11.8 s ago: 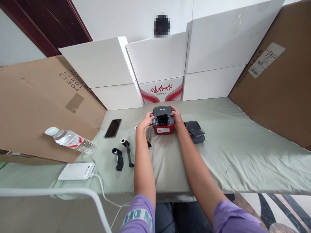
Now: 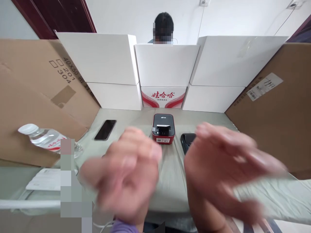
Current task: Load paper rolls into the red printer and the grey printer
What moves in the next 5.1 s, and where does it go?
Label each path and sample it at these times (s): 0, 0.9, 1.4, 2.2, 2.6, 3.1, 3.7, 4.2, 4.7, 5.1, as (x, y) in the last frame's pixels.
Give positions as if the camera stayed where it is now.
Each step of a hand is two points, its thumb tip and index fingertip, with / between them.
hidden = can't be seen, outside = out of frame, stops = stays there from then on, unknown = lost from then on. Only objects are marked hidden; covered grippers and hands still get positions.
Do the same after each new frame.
black paper roll with scuffed tail: hidden hidden hidden hidden hidden hidden (165, 128) (166, 123) (129, 144) (130, 147)
left hand: (124, 158)/(141, 153) (153, 129)/(152, 128) (153, 130)/(151, 133) (155, 131)/(151, 134) (155, 131)/(150, 133) (158, 132)/(149, 129) (161, 126)/(163, 125) (156, 118)/(155, 116) (123, 141)/(126, 138) (131, 143)/(130, 135)
right hand: (176, 161)/(181, 139) (168, 136)/(175, 125) (168, 136)/(174, 125) (168, 135)/(174, 125) (168, 135)/(174, 125) (168, 135)/(173, 126) stops

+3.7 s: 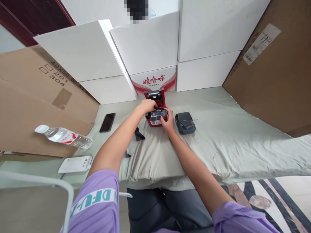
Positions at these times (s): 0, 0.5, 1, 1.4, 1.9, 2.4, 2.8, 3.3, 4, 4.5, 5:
black paper roll with plain tail: (139, 135) (139, 135) (139, 135) (139, 135) (137, 115) (143, 102) (151, 105) (156, 110) (156, 112) hidden hidden
black paper roll with scuffed tail: (155, 111) (150, 104) (122, 128) (126, 131) stops
left hand: (155, 110)/(157, 109) (145, 102)/(145, 102) (121, 129)/(123, 126) (130, 130)/(129, 124) (134, 113)/(134, 108) (139, 94)/(144, 95) (155, 107)/(154, 103) (155, 109)/(159, 107) (152, 94)/(155, 91) (152, 105)/(156, 104) (161, 113)/(165, 108)
right hand: (161, 117)/(163, 109) (159, 116)/(163, 109) (159, 116)/(163, 109) (159, 117)/(163, 109) (159, 117)/(163, 109) (159, 117)/(163, 110) (159, 117)/(162, 110) (158, 116)/(162, 109) (159, 116)/(162, 109) (159, 117)/(169, 106) (177, 127)/(178, 118)

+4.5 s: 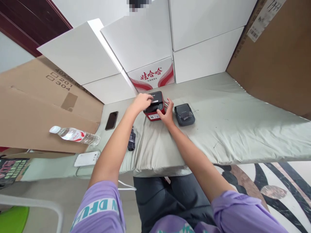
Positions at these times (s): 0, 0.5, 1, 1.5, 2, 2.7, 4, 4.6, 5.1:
thin black paper roll: (117, 142) (117, 142) (117, 142) (117, 142) (117, 142) (117, 142) (117, 142) (117, 142) (108, 141)
white paper roll with dark tail: hidden hidden hidden hidden hidden (183, 110) (139, 128) (139, 126) (139, 125)
left hand: (149, 100)/(154, 98) (158, 106)/(162, 101) (172, 123)/(174, 114) (171, 123)/(175, 115) (170, 121)/(171, 111) (171, 120)/(173, 111) (174, 115)/(175, 112) (172, 119)/(174, 112) (171, 119)/(175, 113)
right hand: (157, 110)/(167, 99) (172, 118)/(172, 110) (193, 100)/(194, 96) (192, 99)/(195, 96) (198, 102)/(198, 101) (187, 109)/(184, 107) (137, 124)/(135, 123) (110, 132)/(111, 132) (109, 142)/(106, 138)

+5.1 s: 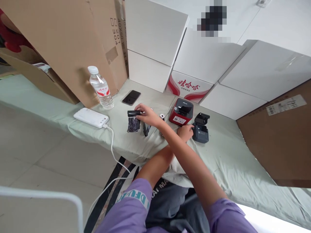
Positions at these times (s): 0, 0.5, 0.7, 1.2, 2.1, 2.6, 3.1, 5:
thin black paper roll: (134, 115) (219, 120) (217, 125) (201, 126) (199, 127) (201, 130) hidden hidden
left hand: (190, 130)/(195, 127) (190, 130)/(194, 127) (190, 130)/(195, 127) (189, 130)/(193, 127) (198, 134)/(202, 132) (198, 136)/(203, 135) (196, 131)/(199, 127) (192, 129)/(197, 127)
right hand: (136, 116)/(135, 111) (214, 121)/(215, 117) (217, 125)/(219, 122) (203, 128)/(202, 123) (202, 129)/(201, 125) (213, 122)/(210, 117) (208, 127)/(207, 123) (178, 118)/(174, 108)

